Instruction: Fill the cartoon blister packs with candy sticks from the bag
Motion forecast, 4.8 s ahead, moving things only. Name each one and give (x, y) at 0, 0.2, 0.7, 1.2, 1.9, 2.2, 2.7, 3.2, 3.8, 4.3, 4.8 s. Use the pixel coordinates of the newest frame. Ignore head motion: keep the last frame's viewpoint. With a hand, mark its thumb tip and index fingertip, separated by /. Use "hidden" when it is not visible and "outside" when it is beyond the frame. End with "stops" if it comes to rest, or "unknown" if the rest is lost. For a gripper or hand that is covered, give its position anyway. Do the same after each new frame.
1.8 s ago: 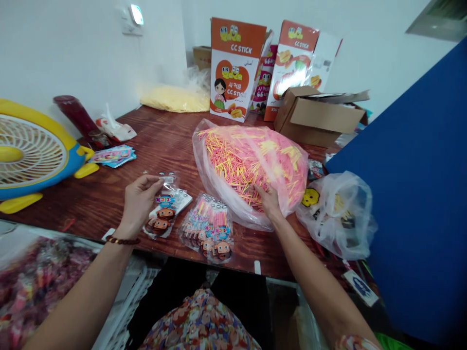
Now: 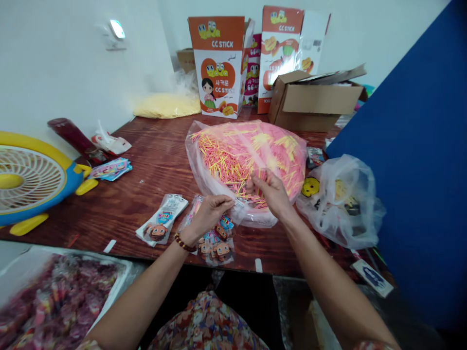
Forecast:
clear cartoon candy pack: (225, 222) (230, 219) (234, 216) (241, 202) (236, 193) (228, 192) (222, 204) (214, 209) (209, 221) (219, 235) (225, 234)
bunch of pink and yellow candy sticks: (257, 182) (265, 181) (254, 185) (247, 189) (243, 181) (236, 183) (229, 190) (221, 192) (215, 203) (218, 219) hidden
left hand: (235, 203)/(231, 213) (237, 202)/(234, 211) (241, 198)/(239, 207) (248, 188)/(248, 191) (240, 178)/(241, 178) (232, 177)/(234, 178) (231, 194)/(230, 192) (225, 202)/(226, 197) (218, 214)/(218, 207) (219, 239)/(225, 224) (225, 236)/(231, 223)
right hand: (252, 177)/(253, 180) (267, 165)/(265, 167) (253, 173)/(244, 183) (251, 171)/(242, 174) (250, 162)/(242, 162) (244, 176)/(240, 174) (236, 180)/(237, 181) (222, 192)/(229, 195) (216, 204)/(225, 208) (230, 209)/(230, 208) (260, 199)/(257, 194)

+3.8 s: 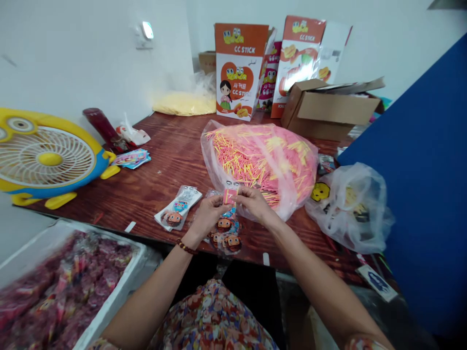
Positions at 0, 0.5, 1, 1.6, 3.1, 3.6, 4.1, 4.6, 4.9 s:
clear cartoon candy pack: (228, 210) (233, 226) (239, 225) stops
clear cartoon candy pack: (180, 206) (180, 206) (180, 206) (180, 206) (182, 204) (179, 204) (177, 201) (175, 195) (188, 190)
bunch of pink and yellow candy sticks: (230, 197) (230, 213) hidden hidden (232, 218) stops
left hand: (234, 206)/(233, 200) (231, 231)/(237, 218) (236, 229)/(242, 218) (255, 214)/(261, 202) (183, 191)/(181, 190) (179, 188)/(178, 191) (176, 187)/(175, 187) (174, 181)/(173, 179) (190, 179)/(183, 177)
right hand: (233, 197)/(240, 202) (243, 205)/(242, 204) (270, 199)/(267, 194) (270, 198)/(269, 195) (268, 178)/(266, 182) (265, 178)/(270, 185) (265, 182)/(265, 187) stops

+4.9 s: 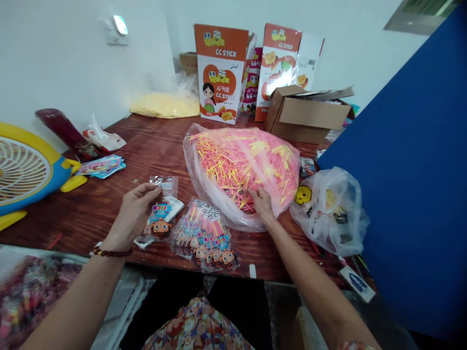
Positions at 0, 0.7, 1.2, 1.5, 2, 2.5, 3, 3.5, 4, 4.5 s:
clear cartoon candy pack: (161, 206) (197, 226) (208, 234) (207, 234) (213, 235) (214, 236) (214, 235) (215, 235) (217, 233) (222, 223)
bunch of pink candy sticks: hidden (255, 193) (229, 198) (247, 188) (250, 194) (246, 196) (247, 197) (252, 195) (249, 198) (237, 195)
left hand: (165, 191)/(158, 189) (208, 206)/(204, 208) (221, 215)/(217, 219) (219, 216)/(217, 223) (224, 214)/(222, 220) (225, 214)/(223, 223) (225, 214)/(226, 216) (227, 215)/(226, 221) (227, 213)/(229, 217) (232, 204)/(233, 206)
right hand: (248, 188)/(247, 192) (251, 188)/(250, 188) (223, 205)/(225, 210) (240, 188)/(238, 188) (248, 186)/(245, 186) (243, 190)/(238, 191) (245, 190)/(241, 188) (250, 189)/(249, 185) (247, 192)/(239, 193) (237, 188)/(230, 182)

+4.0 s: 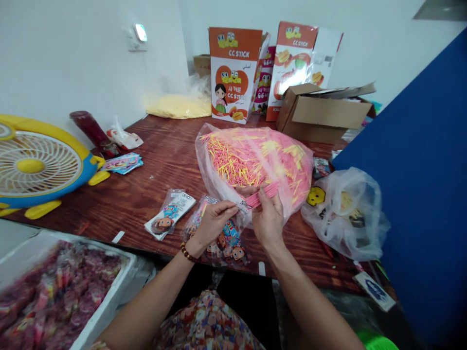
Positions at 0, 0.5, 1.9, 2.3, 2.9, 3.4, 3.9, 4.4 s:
clear cartoon candy pack: (229, 227) (235, 217) (227, 211) (222, 212) (224, 216) (224, 221) stops
bunch of pink candy sticks: (261, 195) (249, 192) (229, 198) (226, 200) (228, 203) (229, 208) stops
left hand: (239, 209)/(240, 213) (244, 201)/(244, 203) (227, 192)/(230, 191) (230, 207)/(227, 207) (233, 215)/(231, 211) (231, 219)/(231, 216) (231, 222)/(231, 219) (231, 220)/(229, 215)
right hand: (259, 189)/(251, 190) (249, 184)/(242, 179) (231, 194)/(244, 204) (229, 200)/(233, 203) (230, 201)/(240, 207) (230, 195)/(229, 202) (230, 201)/(236, 206) (228, 199)/(239, 203)

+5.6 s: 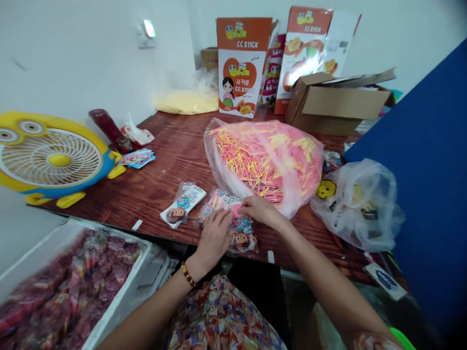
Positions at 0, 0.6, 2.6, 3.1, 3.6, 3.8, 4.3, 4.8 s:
clear cartoon candy pack: (240, 225) (248, 221) stops
clear cartoon candy pack: (183, 202) (183, 202) (182, 200) (183, 196) (183, 195) (182, 195) (187, 191) (231, 211)
left hand: (234, 227)/(235, 213) (244, 231)/(250, 218) (184, 187)/(179, 187) (185, 186)/(179, 184) (186, 184)/(180, 183) (184, 183)/(178, 182) (190, 182)/(185, 180) (240, 198)/(234, 201)
right hand: (239, 211)/(245, 213) (285, 185)/(283, 186) (274, 172)/(274, 175) (265, 180)/(267, 179) (267, 181)/(266, 181) (267, 177)/(267, 179) (264, 186)/(263, 186) (260, 180)/(259, 180)

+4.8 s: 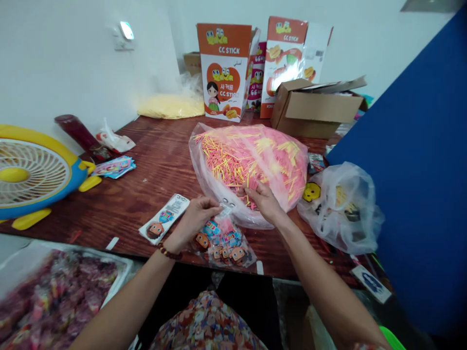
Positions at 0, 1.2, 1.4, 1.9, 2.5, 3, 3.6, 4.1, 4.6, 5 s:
clear cartoon candy pack: (212, 227) (217, 230) (214, 234) (218, 234) (221, 228) (221, 216) (226, 217) (228, 225) (227, 229) (230, 219)
bunch of pink and yellow candy sticks: (252, 187) (250, 190) (250, 191) (250, 194) (233, 209) (226, 207) (227, 205) (230, 212) (232, 216) (232, 209)
left hand: (224, 209)/(218, 213) (228, 215)/(227, 218) (228, 216)/(226, 221) (229, 216)/(228, 224) (230, 210)/(231, 211) (225, 202)/(226, 201) (231, 211)/(232, 210) (234, 217)/(233, 216) (233, 220)/(230, 224) (237, 217)/(236, 217)
right hand: (243, 189)/(242, 189) (248, 185)/(247, 185) (247, 187)/(246, 187) (248, 188)/(245, 188) (240, 191)/(236, 177) (234, 201)/(237, 204) (228, 206)/(234, 210) (230, 200)/(228, 202) (229, 205)/(228, 211) (237, 203)/(240, 206)

